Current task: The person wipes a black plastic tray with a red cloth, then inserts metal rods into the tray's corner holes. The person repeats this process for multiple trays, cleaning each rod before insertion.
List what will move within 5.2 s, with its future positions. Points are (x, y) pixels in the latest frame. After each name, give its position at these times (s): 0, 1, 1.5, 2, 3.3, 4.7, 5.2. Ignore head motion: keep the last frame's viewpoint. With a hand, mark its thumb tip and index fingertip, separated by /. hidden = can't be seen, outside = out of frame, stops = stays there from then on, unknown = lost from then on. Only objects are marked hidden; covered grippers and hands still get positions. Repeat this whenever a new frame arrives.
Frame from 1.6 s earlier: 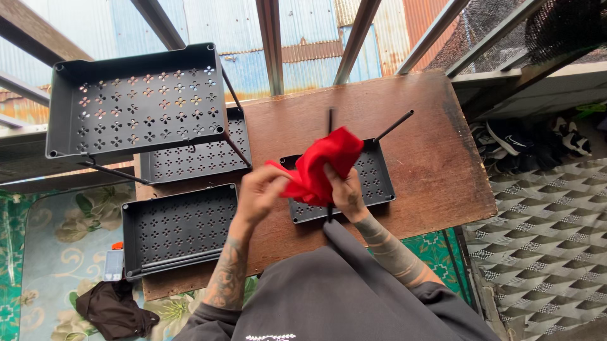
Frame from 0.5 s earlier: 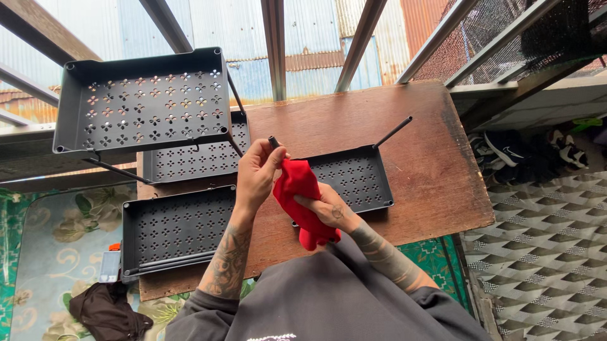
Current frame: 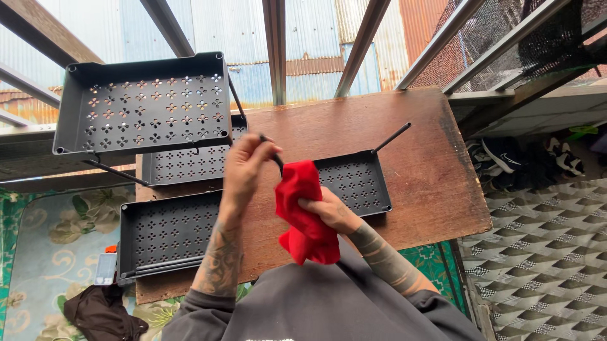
red cloth: (303, 212) (303, 218) (305, 205) (309, 202) (300, 207) (292, 206) (308, 196)
black metal rod: (294, 188) (285, 177) (304, 194) (316, 198) (302, 199) (285, 181) (318, 197)
left hand: (269, 145)/(271, 144) (257, 139)/(266, 133) (287, 152)/(286, 149) (298, 156)/(301, 151) (290, 154)/(294, 146) (251, 131)/(255, 124) (296, 153)/(301, 145)
right hand: (303, 202)/(292, 195) (299, 207)/(287, 198) (299, 197)/(289, 193) (302, 190)/(293, 188) (294, 197)/(285, 193) (292, 201)/(283, 200) (315, 166)/(304, 161)

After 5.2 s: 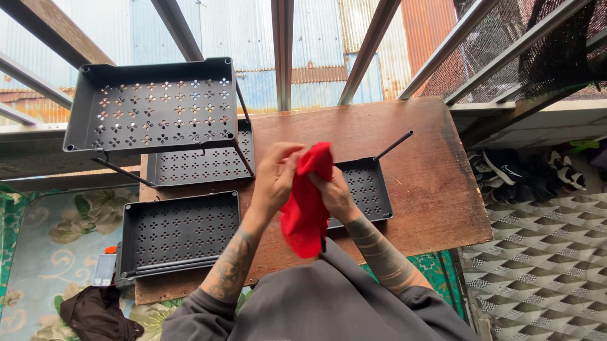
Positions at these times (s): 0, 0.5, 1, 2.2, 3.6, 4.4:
red cloth: (306, 201) (342, 153) (355, 151) (294, 199) (313, 200) (308, 201)
black metal rod: (316, 202) (330, 174) (282, 163) (319, 191) (295, 204) (303, 203)
left hand: (293, 159)/(298, 151) (314, 205)/(313, 196) (285, 193)/(290, 209) (295, 218)/(300, 216) (275, 210)/(280, 202) (297, 209)/(286, 204)
right hand: (313, 171)/(302, 166) (365, 141)/(356, 131) (390, 135)/(369, 116) (303, 217)/(296, 199) (310, 214)/(313, 201) (300, 217)/(306, 206)

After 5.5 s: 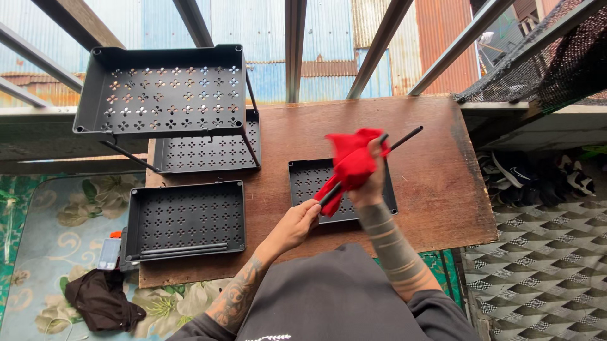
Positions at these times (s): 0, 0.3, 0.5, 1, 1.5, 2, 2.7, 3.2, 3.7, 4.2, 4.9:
red cloth: (354, 163) (378, 156) (330, 178) (341, 179) (367, 160) (366, 157) (299, 219) (301, 229) (322, 238) (354, 235) (439, 152)
black metal rod: (347, 177) (355, 178) (348, 170) (349, 176) (353, 179) (348, 182) (299, 197) (297, 201) (301, 193) (346, 201) (419, 178)
left hand: (320, 206)/(321, 216) (318, 214)/(322, 220) (316, 209)/(321, 200) (318, 214)/(323, 213) (317, 213)/(321, 219) (309, 217)/(314, 228) (288, 172)/(296, 161) (285, 166)/(291, 160) (291, 156)/(286, 156) (336, 169)/(343, 165) (382, 213)/(385, 216)
right hand: (376, 144)/(357, 146) (401, 136)/(378, 135) (364, 153)/(345, 160) (371, 152)/(354, 157) (398, 141)/(371, 134) (385, 146)/(368, 146) (291, 212)/(289, 203) (292, 222)/(288, 214) (308, 227)/(305, 220) (344, 220)/(338, 214) (464, 137)/(443, 133)

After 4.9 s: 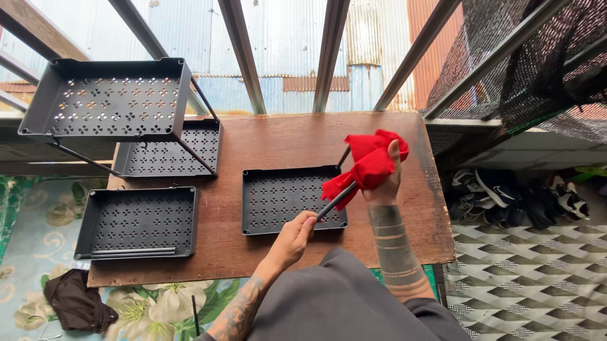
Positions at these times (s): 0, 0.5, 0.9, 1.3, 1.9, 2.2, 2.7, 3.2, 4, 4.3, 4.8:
red cloth: (371, 162) (354, 155) (338, 142) (294, 190) (292, 223) (283, 224) (314, 177) (360, 157) (302, 206) (290, 230) (291, 227)
black metal rod: (351, 188) (337, 180) (326, 171) (308, 172) (274, 197) (268, 194) (321, 183) (346, 177) (306, 192) (261, 194) (280, 198)
left hand: (313, 220)/(319, 224) (302, 213)/(312, 219) (298, 209)/(302, 211) (291, 215)/(296, 215) (247, 165)/(256, 159) (245, 160)/(251, 157) (287, 193)/(284, 182) (314, 210)/(315, 202) (279, 192)/(286, 184) (248, 166)/(253, 161) (268, 166)/(278, 156)
right hand: (392, 148)/(375, 143) (381, 136)/(362, 126) (361, 129)/(338, 118) (299, 176)/(295, 174) (275, 217)/(274, 213) (273, 215)/(266, 210) (325, 160)/(321, 151) (386, 135)/(373, 139) (294, 199)/(293, 190) (276, 228)/(274, 218) (280, 216)/(274, 207)

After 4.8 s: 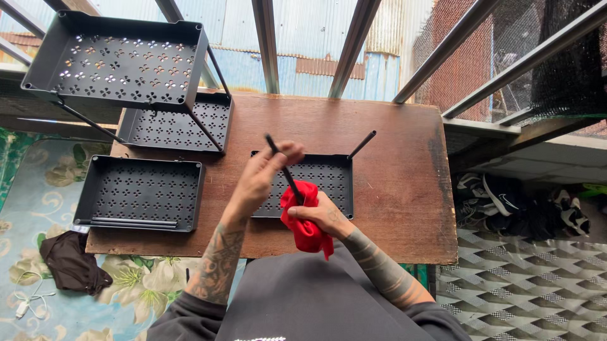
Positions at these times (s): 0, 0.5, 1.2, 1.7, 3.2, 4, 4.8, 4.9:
red cloth: (304, 219) (352, 168) (368, 178) (381, 183) stops
black metal rod: (294, 189) (359, 170) (366, 182) (367, 196) (384, 205) (364, 200) (358, 208) (355, 211)
left hand: (285, 156)/(296, 146) (311, 195)/(312, 196) (324, 213)/(328, 210) (325, 220)/(328, 218) (319, 211)/(326, 207) (332, 212)/(335, 200) stops
right hand: (293, 207)/(287, 198) (370, 154)/(359, 150) (402, 159)/(391, 153) (412, 172)/(400, 174) (361, 200)/(359, 200) (346, 198)/(348, 196) (342, 202)/(344, 201) (343, 201)/(346, 203)

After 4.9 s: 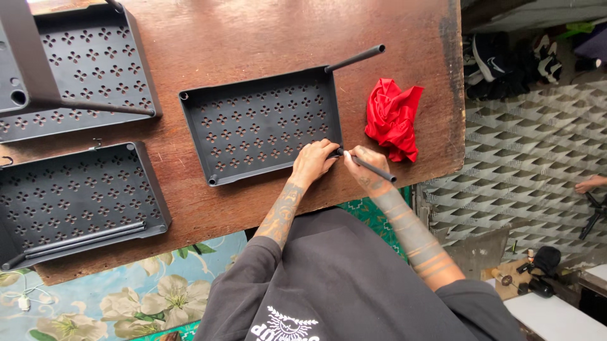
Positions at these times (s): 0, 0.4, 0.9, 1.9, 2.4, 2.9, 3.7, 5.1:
red cloth: (393, 117) (393, 117) (393, 117) (393, 117) (393, 117) (393, 117) (393, 117) (307, 189)
black metal rod: (366, 166) (364, 167) (361, 157) (359, 158) (363, 156) (354, 156) (354, 149) (355, 148)
left hand: (335, 158)/(337, 145) (337, 155)/(339, 145) (334, 152)/(335, 139) (334, 152)/(342, 141) (333, 152)/(341, 142) (334, 153)/(341, 140) (335, 153)/(340, 138) (299, 201)/(303, 180)
right hand: (348, 153)/(353, 156) (346, 164)/(351, 149) (379, 171)/(379, 166) (380, 167)/(370, 155) (390, 171)/(369, 156) (369, 164)/(362, 153) (365, 155)/(364, 150) (315, 202)/(303, 182)

